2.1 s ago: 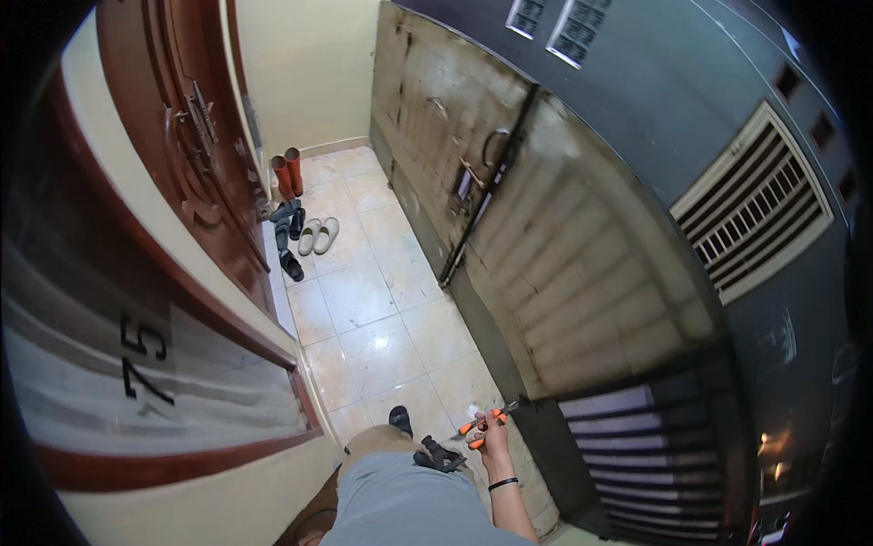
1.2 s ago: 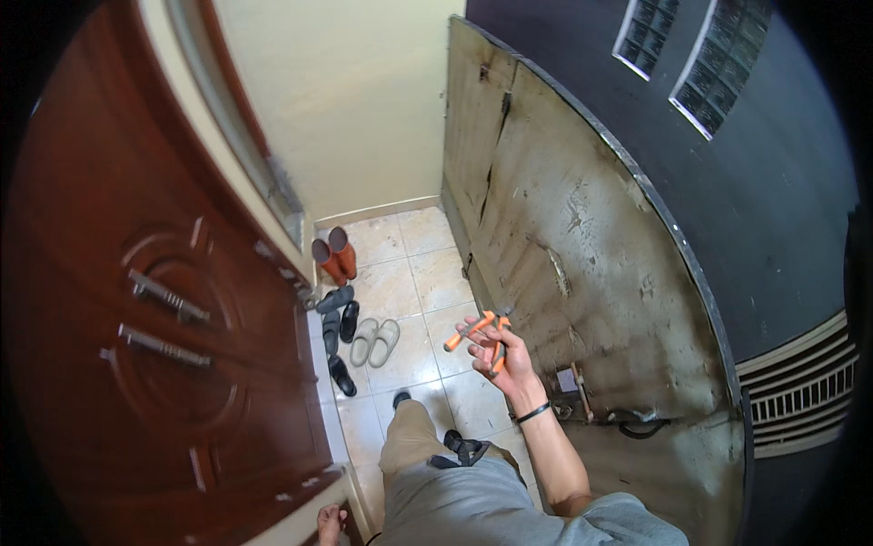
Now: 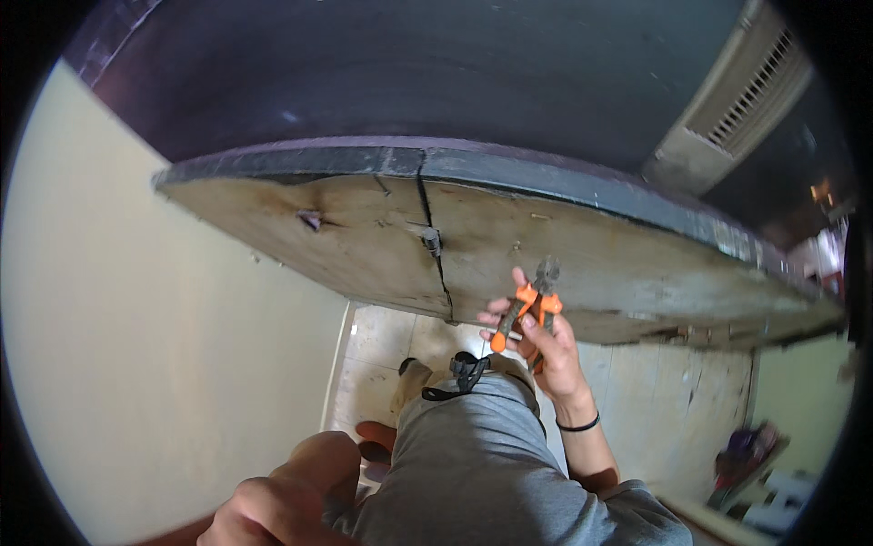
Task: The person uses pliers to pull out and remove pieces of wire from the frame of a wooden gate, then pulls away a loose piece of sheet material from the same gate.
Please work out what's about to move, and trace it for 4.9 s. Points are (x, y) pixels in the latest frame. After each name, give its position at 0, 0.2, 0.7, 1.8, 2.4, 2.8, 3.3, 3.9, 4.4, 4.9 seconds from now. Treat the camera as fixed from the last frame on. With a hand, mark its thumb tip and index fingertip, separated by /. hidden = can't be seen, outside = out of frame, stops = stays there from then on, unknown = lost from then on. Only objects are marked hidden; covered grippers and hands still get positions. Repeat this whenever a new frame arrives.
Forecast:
orange-handled pliers: (535, 303) (526, 292) (447, 300) (393, 277) (411, 228) (415, 230) (415, 230) (424, 242) stops
right hand: (525, 318)/(517, 277) (514, 299)/(518, 266) (424, 303)/(464, 279) (369, 281)/(388, 276) (383, 221)/(410, 227) (381, 224)/(406, 230) (382, 231)/(405, 236) (392, 242)/(413, 250) stops

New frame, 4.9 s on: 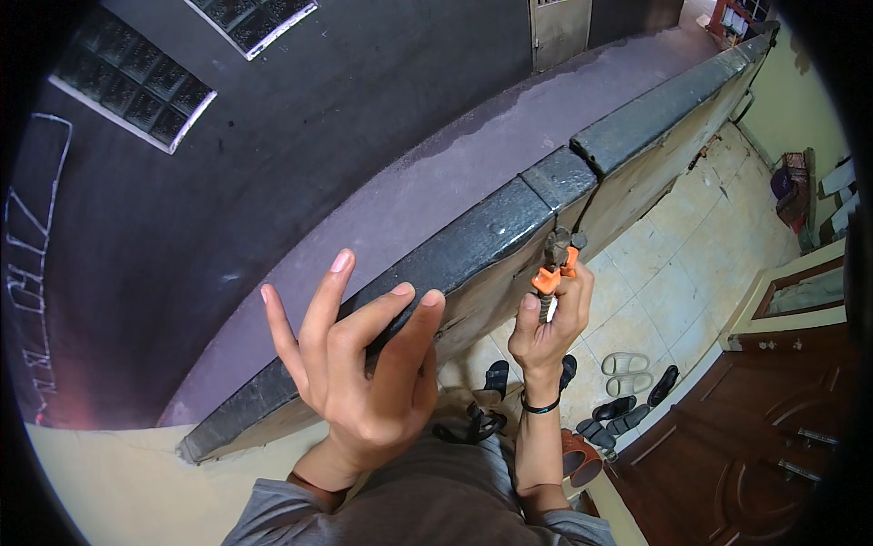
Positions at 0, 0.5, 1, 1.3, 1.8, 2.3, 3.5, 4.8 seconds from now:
orange-handled pliers: (554, 270) (552, 272) (560, 268) (545, 273) (554, 272) (555, 256) (625, 368) (322, 463)
long bent wire piece: (540, 197) (539, 196) (543, 193) (540, 198) (537, 206) (545, 191) (662, 365) hidden
left hand: (404, 322)/(430, 307) (408, 320)/(430, 306) (411, 316)/(433, 304) (404, 322)/(434, 300) (414, 316)/(437, 295) (427, 312)/(436, 297) (450, 310)/(447, 290) (403, 544)/outside
right hand: (525, 292)/(542, 283) (522, 286)/(550, 286) (542, 278)/(574, 244) (524, 288)/(538, 269) (525, 301)/(530, 296) (527, 280)/(563, 260) (585, 414)/(594, 396) (354, 470)/(318, 461)

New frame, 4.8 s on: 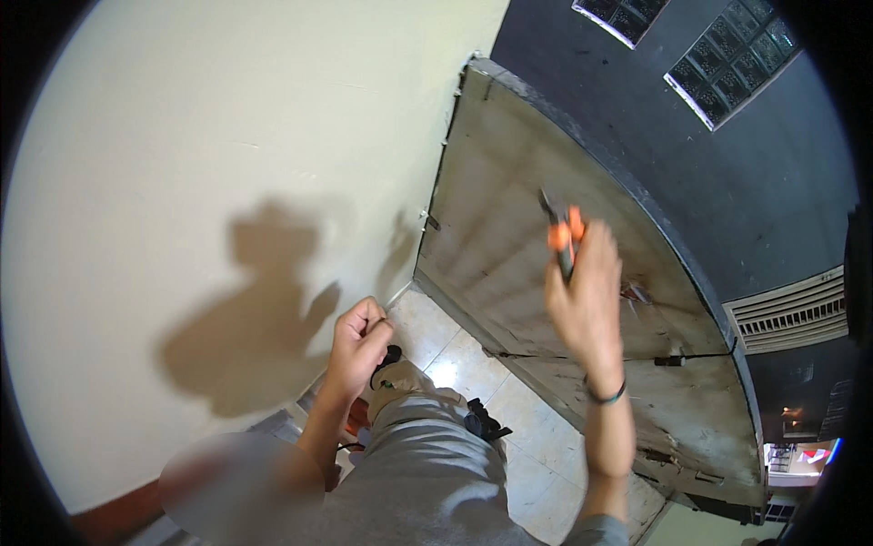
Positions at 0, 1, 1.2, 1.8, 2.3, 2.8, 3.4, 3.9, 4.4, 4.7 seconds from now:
orange-handled pliers: (562, 233) (573, 457) (579, 449) (597, 421) (657, 402) (685, 385) (684, 390) (688, 392) (684, 390) (689, 402)
left hand: (388, 323)/(369, 336) (533, 266)/(522, 290) (556, 300)/(552, 308) (649, 311)/(646, 306) (729, 358)/(744, 342) (727, 355)/(732, 329) stops
right hand: (559, 262)/(574, 233) (560, 451)/(563, 437) (565, 446)/(566, 431) (587, 420)/(586, 403) (643, 397)/(660, 408) (670, 379)/(691, 399) (671, 385)/(689, 403) (677, 392)/(698, 404) (678, 385)/(689, 394) (679, 404)/(699, 411)

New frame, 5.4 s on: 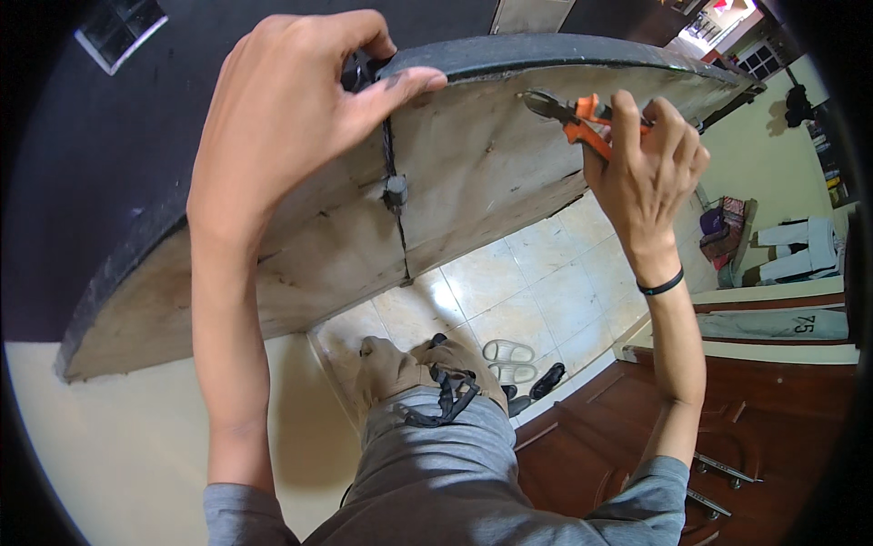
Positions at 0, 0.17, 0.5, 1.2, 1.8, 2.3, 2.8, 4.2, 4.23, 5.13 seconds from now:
orange-handled pliers: (581, 119) (580, 113) (569, 115) (537, 141) (529, 188) (561, 176) (570, 163) (551, 178) (549, 175) (509, 180)
left hand: (425, 80)/(376, 54) (439, 82)/(381, 55) (430, 77)/(371, 62) (425, 68)/(381, 48) (433, 90)/(390, 65) (427, 97)/(399, 65) (431, 105)/(401, 67) (414, 104)/(383, 65) (414, 104)/(384, 65) (408, 97)/(382, 61)
right hand: (604, 131)/(618, 97) (609, 116)/(611, 92) (600, 114)/(604, 100) (519, 161)/(521, 165) (524, 208)/(492, 208) (562, 200)/(533, 209) (564, 179)/(548, 225) (506, 154)/(521, 154) (508, 145)/(525, 145) (495, 183)/(521, 165)

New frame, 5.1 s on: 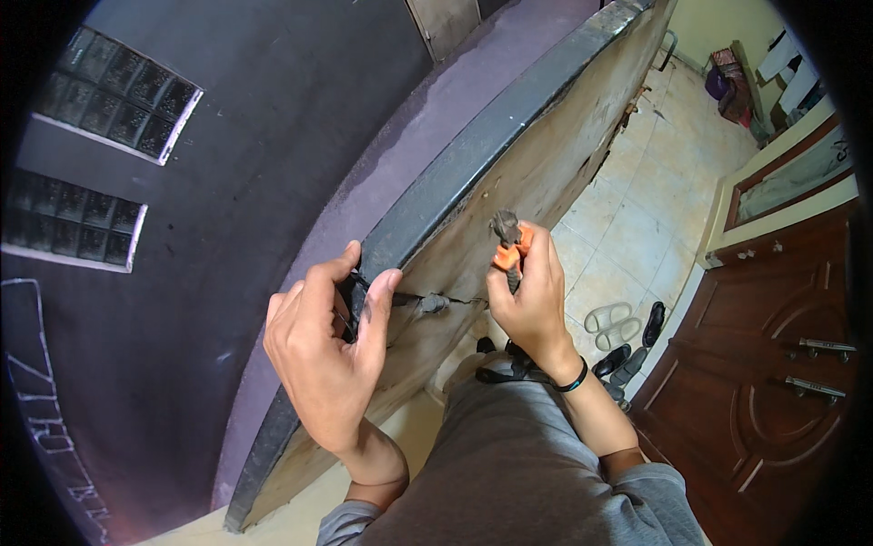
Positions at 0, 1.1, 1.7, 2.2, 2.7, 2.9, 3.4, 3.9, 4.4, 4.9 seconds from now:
orange-handled pliers: (510, 248) (528, 336) (499, 261) (489, 232) (489, 234) (488, 233) (493, 234) (496, 235) (502, 238) (486, 234)
left hand: (389, 277)/(351, 261) (546, 350)/(510, 359) (426, 245)/(359, 234) (416, 240)/(361, 229) (428, 247)/(366, 240) (428, 247)/(367, 240) (429, 250)/(370, 241) (434, 248)/(373, 239) (434, 251)/(374, 242) (436, 243)/(374, 230)
right hand: (501, 257)/(513, 229) (496, 377)/(535, 343) (472, 299)/(490, 268) (470, 264)/(480, 236) (467, 264)/(482, 243) (472, 266)/(485, 244) (482, 263)/(503, 252) (478, 269)/(489, 246) (493, 268)/(514, 226) (467, 262)/(493, 236)

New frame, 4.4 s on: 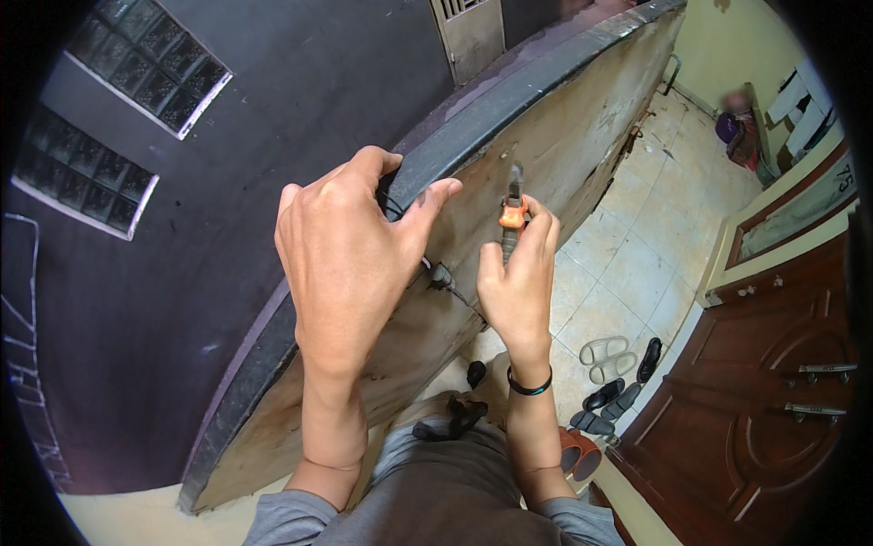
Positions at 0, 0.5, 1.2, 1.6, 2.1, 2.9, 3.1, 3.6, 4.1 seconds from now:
orange-handled pliers: (511, 214) (496, 205) (490, 208) (484, 212) (689, 232) (564, 149) (550, 169) (555, 189) (565, 185)
short wire piece: (510, 150) (505, 148) (498, 145) hidden hidden hidden hidden (506, 100) (505, 109)
left hand: (446, 192)/(387, 178) (450, 182)/(390, 164) (450, 171)/(380, 154) (442, 171)/(377, 153) (446, 171)/(391, 163) (418, 96)/(413, 122) (469, 128)/(473, 145) (494, 130)/(500, 142) (483, 137)/(494, 152)
right hand: (500, 244)/(524, 204) (474, 231)/(503, 209) (468, 223)/(466, 221) (486, 232)/(467, 217) (669, 228)/(663, 208) (509, 147)/(541, 154) (510, 164)/(530, 155) (522, 179)/(534, 161) (524, 177)/(539, 167)

